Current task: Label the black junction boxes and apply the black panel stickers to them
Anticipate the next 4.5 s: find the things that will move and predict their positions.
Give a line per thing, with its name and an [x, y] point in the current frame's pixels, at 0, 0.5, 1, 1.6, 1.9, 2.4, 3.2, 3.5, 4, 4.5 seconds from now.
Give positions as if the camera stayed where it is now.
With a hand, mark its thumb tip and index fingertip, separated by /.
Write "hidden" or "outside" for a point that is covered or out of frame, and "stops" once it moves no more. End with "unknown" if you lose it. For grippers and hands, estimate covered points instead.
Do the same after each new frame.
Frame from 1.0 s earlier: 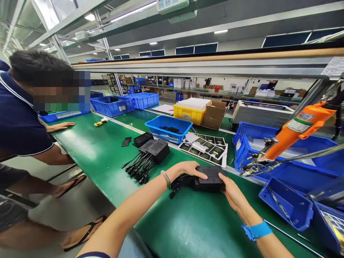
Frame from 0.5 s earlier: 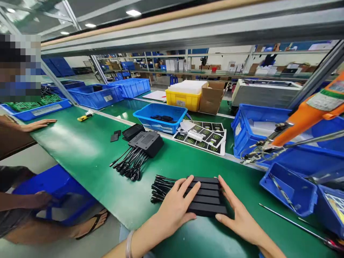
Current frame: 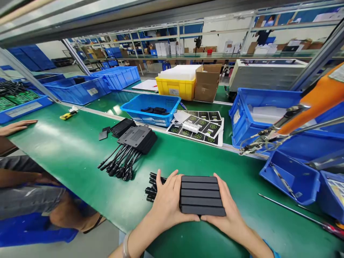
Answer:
black junction box with cables: [199, 179] [198, 179] [203, 187] [155, 227] [156, 209] [173, 192] [174, 194] [170, 183] [165, 174] [159, 171]
black junction box with cables: [200, 186] [198, 186] [204, 193] [180, 206] [176, 193] [189, 182] [190, 192] [187, 188] [173, 176] [170, 175]
black junction box with cables: [200, 193] [198, 193] [204, 205] [185, 215] [181, 200] [195, 186] [201, 202] [195, 195] [182, 185] [197, 196]
black junction box with cables: [202, 201] [199, 202] [204, 210] [199, 196] [196, 187] [204, 181] [210, 202] [207, 198] [205, 198] [204, 197]
black junction box with cables: [203, 211] [199, 211] [204, 221] [207, 197] [203, 188] [212, 183] [225, 200] [229, 206] [229, 211] [225, 203]
left hand: [200, 216]/[188, 178] [202, 242]/[185, 169] [199, 213]/[201, 182] [152, 228]/[183, 190] [151, 196]/[198, 194] [172, 180]/[201, 190] [178, 192]/[179, 181] [174, 181]/[170, 167] [174, 186]/[168, 162] [169, 190]/[167, 164]
right hand: [201, 214]/[216, 176] [199, 212]/[213, 176] [210, 213]/[211, 182] [198, 224]/[207, 178] [200, 214]/[200, 178] [214, 195]/[206, 176] unknown

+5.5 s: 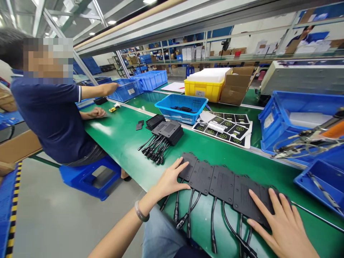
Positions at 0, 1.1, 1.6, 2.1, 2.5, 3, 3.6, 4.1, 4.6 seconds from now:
black junction box with cables: [273, 206] [275, 208] [279, 209] stops
roll of white barcode labels: [217, 127] [217, 127] [218, 126] [234, 167] [243, 225] [238, 230] [235, 217] [230, 217] [228, 219]
left hand: [192, 191]/[189, 161] [200, 181]/[203, 160] [217, 126]/[216, 120] [216, 168]/[225, 161] [238, 234]/[232, 198] [234, 225]/[231, 219] [232, 222]/[224, 202] [228, 220]/[223, 205] [222, 214]/[219, 202]

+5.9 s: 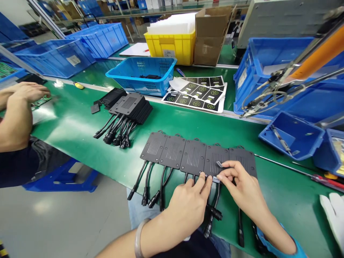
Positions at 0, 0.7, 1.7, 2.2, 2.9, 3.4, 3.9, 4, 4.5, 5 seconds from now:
roll of white barcode labels: [188, 237] hidden [205, 238] [205, 240] [205, 240] [203, 236] [201, 233] [209, 230] [194, 193] [188, 200]
small white barcode label: [219, 164] [220, 162] [244, 184] stops
left hand: [197, 197]/[210, 177] [198, 197]/[214, 180] [227, 200]/[238, 180] [225, 201]/[239, 181] [224, 202]/[244, 183] [228, 203]/[243, 183] [222, 197]/[238, 179] [219, 190]/[234, 171] [185, 195]/[187, 175] [179, 192]/[184, 192]
right hand: [220, 174]/[222, 167] [222, 174]/[223, 164] [247, 179]/[247, 186] [246, 177]/[249, 186] [247, 178]/[249, 187] [248, 179]/[249, 187] [274, 201]/[252, 184] [256, 204]/[247, 184] [203, 200]/[200, 192] [195, 198]/[198, 204]

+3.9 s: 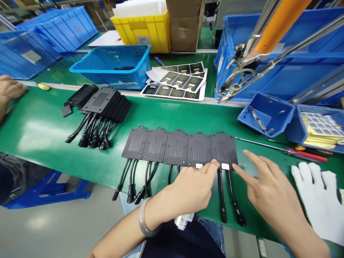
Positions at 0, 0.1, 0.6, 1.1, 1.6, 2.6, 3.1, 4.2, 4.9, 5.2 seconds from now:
roll of white barcode labels: [183, 220] [188, 216] [172, 184] [167, 192] [165, 192] [161, 198] [160, 202] [173, 199] stops
small white barcode label: hidden hidden hidden hidden hidden hidden hidden [175, 153] [176, 154] [168, 156]
left hand: [203, 183]/[218, 164] [198, 177]/[211, 157] [162, 188]/[164, 168] [158, 186]/[163, 184] [152, 186]/[159, 184] [152, 184]/[158, 182] [154, 187]/[158, 187] [155, 184]/[170, 164] [163, 181]/[174, 165] [159, 182]/[171, 168]
right hand: [251, 178]/[231, 166] [232, 184]/[224, 167] [181, 190]/[178, 182] [174, 189]/[178, 194] [170, 187]/[173, 192] [174, 187]/[168, 190] [165, 184]/[161, 182] [173, 158]/[179, 155] [175, 158]/[179, 154] [178, 163]/[172, 155]

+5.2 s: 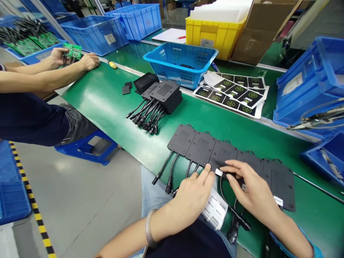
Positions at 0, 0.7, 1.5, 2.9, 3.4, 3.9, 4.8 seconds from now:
roll of white barcode labels: [214, 209] [194, 194] [195, 195] hidden hidden [177, 175] [170, 191]
small white barcode label: [215, 162] [196, 160] [195, 160] hidden hidden hidden hidden
left hand: [200, 184]/[212, 175] [172, 178]/[189, 158] [175, 177]/[193, 161] unknown
right hand: [228, 175]/[224, 164] [200, 156]/[200, 160] [198, 156]/[198, 160] unknown

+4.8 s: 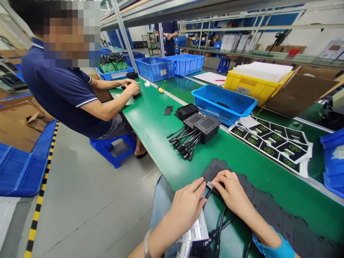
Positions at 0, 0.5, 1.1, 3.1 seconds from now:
black junction box with cables: [290, 226] [290, 226] [290, 226] outside
black junction box with cables: [322, 245] [322, 245] [322, 245] outside
roll of white barcode labels: [193, 231] [193, 235] [193, 235] [271, 154]
small white barcode label: [210, 185] [210, 185] [210, 184] [224, 191]
left hand: [202, 199]/[206, 184] [202, 200]/[206, 184] [204, 199]/[209, 187] outside/[337, 225]
right hand: [212, 181]/[213, 188] [212, 180]/[214, 187] [215, 178]/[214, 183] outside

